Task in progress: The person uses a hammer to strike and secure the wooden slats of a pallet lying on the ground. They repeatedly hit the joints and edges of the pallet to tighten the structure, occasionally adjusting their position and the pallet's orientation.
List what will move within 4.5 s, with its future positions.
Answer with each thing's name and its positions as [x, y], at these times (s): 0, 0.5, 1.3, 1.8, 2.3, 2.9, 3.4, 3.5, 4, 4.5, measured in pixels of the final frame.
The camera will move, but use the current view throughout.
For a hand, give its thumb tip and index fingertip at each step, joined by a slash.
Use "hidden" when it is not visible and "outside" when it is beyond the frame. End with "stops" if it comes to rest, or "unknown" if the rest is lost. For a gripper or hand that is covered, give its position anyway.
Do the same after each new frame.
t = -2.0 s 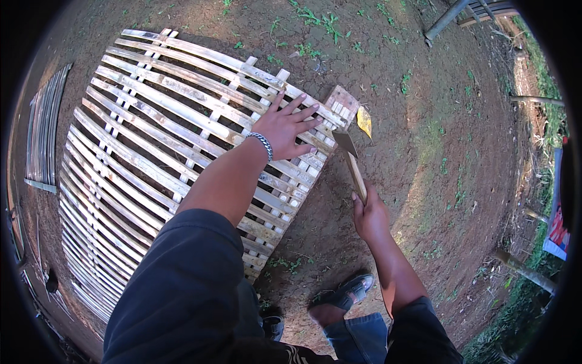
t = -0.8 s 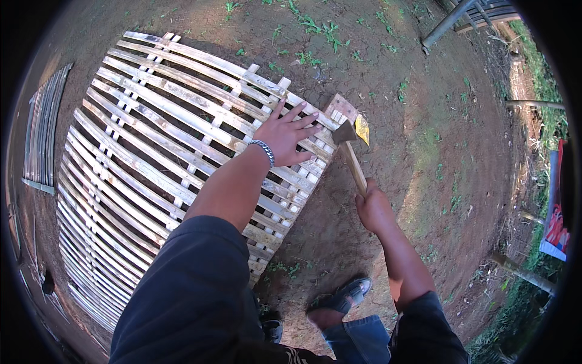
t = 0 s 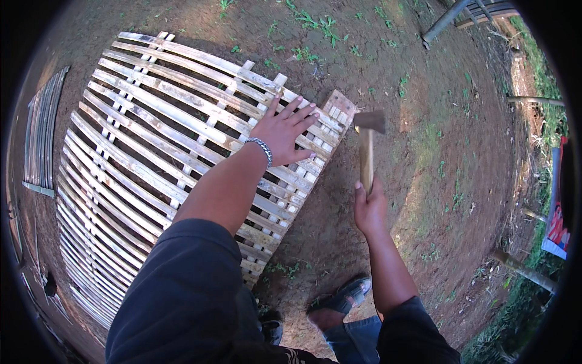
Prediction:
hatchet with wooden handle: [366, 147] [372, 151] [353, 159] [386, 147] [371, 147] [367, 149] [408, 135] [359, 152] [391, 143] [362, 147]
right hand: [360, 184]/[370, 174] [361, 186]/[371, 179] [343, 192]/[351, 184] [366, 171]/[364, 170] [370, 169]/[366, 168] [371, 167]/[369, 173] [382, 158]/[378, 161] [370, 170]/[371, 174] [365, 173]/[369, 171] [366, 167]/[366, 171]

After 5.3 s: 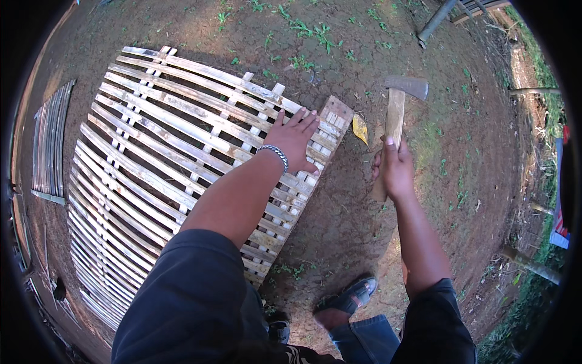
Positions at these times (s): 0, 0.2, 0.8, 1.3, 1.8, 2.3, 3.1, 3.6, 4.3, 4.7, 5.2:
hatchet with wooden handle: [395, 118] [359, 136] [341, 152] [350, 150] [387, 198] [381, 219] [373, 228] [373, 228] [373, 228] [373, 228] hidden
large bamboo slat pallet: [161, 165] [161, 165] [161, 165] [161, 165] [161, 165] [161, 165] [164, 213] [164, 216] [95, 214] [89, 244] [89, 258]
wide reddish wooden plank: [337, 109] [337, 109] [337, 109] [337, 109] [337, 109] [337, 109] [337, 109] [337, 109] [337, 109] [272, 204] [266, 204]
right hand: [381, 141]/[377, 146] [364, 154]/[367, 159] [352, 174]/[361, 167] [354, 173]/[364, 168] [400, 226]/[402, 212] [378, 243]/[389, 229] [329, 215]/[332, 197] [336, 136]/[313, 131] [240, 344]/[176, 264] [256, 301]/[243, 276] [258, 277]/[246, 263]

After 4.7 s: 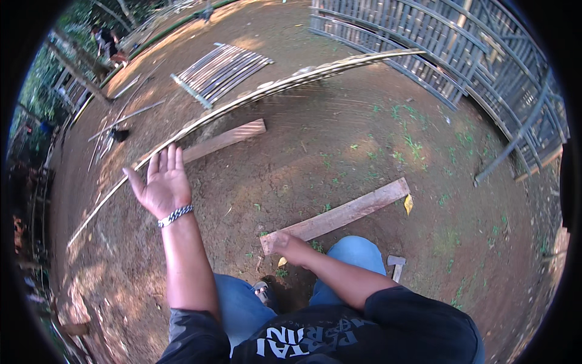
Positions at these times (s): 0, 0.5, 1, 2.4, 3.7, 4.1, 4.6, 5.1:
large bamboo slat pallet: [214, 115] [201, 120] [192, 116] [190, 115] [170, 132] [170, 130] [173, 128] [198, 115]
wide reddish wooden plank: [338, 217] [333, 219] [338, 216] [342, 246] stops
left hand: [124, 167]/[158, 152] [122, 166]/[161, 139] [128, 156]/[160, 130] [139, 138]/[165, 116] [205, 127]/[190, 126] [204, 122]/[193, 124] [200, 116]/[192, 116] [169, 125]/[173, 119]
right hand: [265, 246]/[275, 231] [280, 251]/[281, 237] [293, 253]/[296, 242] [280, 206]/[279, 196] [154, 158]/[150, 151] [155, 157]/[152, 151] [151, 151]/[147, 145] [341, 101]/[342, 91]

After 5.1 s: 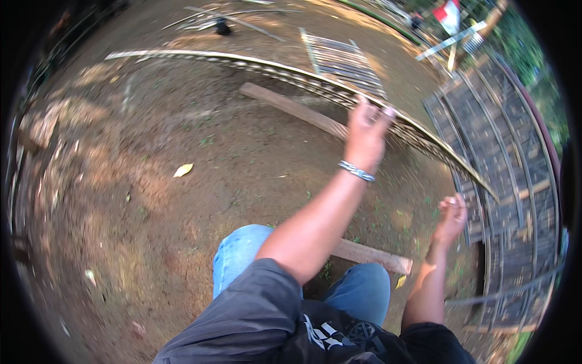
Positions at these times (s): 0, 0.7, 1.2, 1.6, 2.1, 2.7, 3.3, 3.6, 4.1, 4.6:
large bamboo slat pallet: [327, 89] [413, 126] [406, 132] [412, 132] [401, 137] [350, 176] [336, 166] [344, 166] [361, 181] [355, 183]
wide reddish wooden plank: [368, 256] [349, 253] [350, 254] [374, 221] [369, 198] hidden hidden hidden hidden hidden
left hand: [387, 109]/[370, 97] [367, 81]/[353, 85] [347, 91]/[360, 103] [346, 86]/[361, 100] [343, 96]/[351, 109] [289, 189]/[285, 207] [284, 203]/[275, 216] [318, 216]/[310, 238] [319, 213]/[298, 237] [319, 212]/[288, 234]
right hand: [452, 199]/[455, 194] [339, 247]/[343, 269] [346, 243]/[346, 267] [367, 209]/[368, 233] [355, 185]/[364, 209] [364, 250]/[361, 247] [385, 250]/[381, 250] [388, 253]/[386, 250] [388, 253]/[391, 252] [384, 262]/[390, 263]

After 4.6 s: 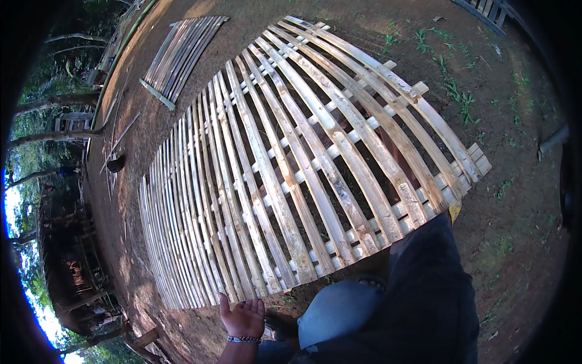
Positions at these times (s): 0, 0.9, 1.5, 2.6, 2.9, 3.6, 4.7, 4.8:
large bamboo slat pallet: [264, 164] [265, 167] [261, 173] [244, 185] [238, 188] [244, 181] [253, 144] [253, 144]
left hand: [219, 292]/[245, 297] [233, 285]/[256, 294] [245, 279]/[268, 286] [255, 274]/[266, 280] [258, 273]/[269, 277] [280, 291]/[275, 300] [387, 232]/[395, 174] [379, 233]/[392, 173]
right hand: [418, 170]/[428, 161] [415, 163]/[426, 143] [416, 243]/[437, 219] [389, 222]/[400, 213] [391, 220]/[403, 212] [385, 223]/[394, 222] [442, 214]/[465, 181] [458, 276]/[485, 255]

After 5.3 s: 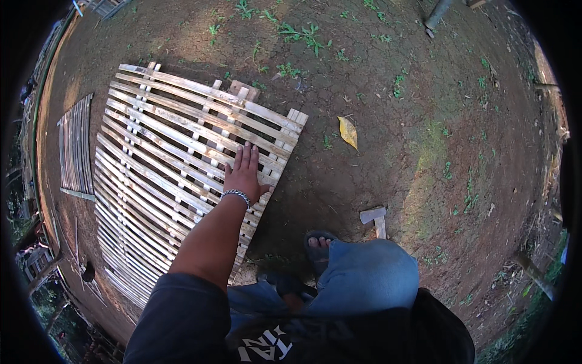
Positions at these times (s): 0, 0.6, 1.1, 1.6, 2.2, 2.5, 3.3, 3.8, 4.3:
hatchet with wooden handle: [378, 224] [324, 133] [278, 107] [278, 102] [274, 106] [270, 103] [269, 95] [269, 96] [265, 108]
right hand: [381, 253]/[390, 244] [338, 177]/[337, 161] [302, 142]/[305, 127] [302, 137]/[305, 121] [303, 138]/[301, 122] [311, 119]/[309, 110] [301, 121]/[301, 107] [302, 120]/[305, 108] [297, 134]/[301, 121]

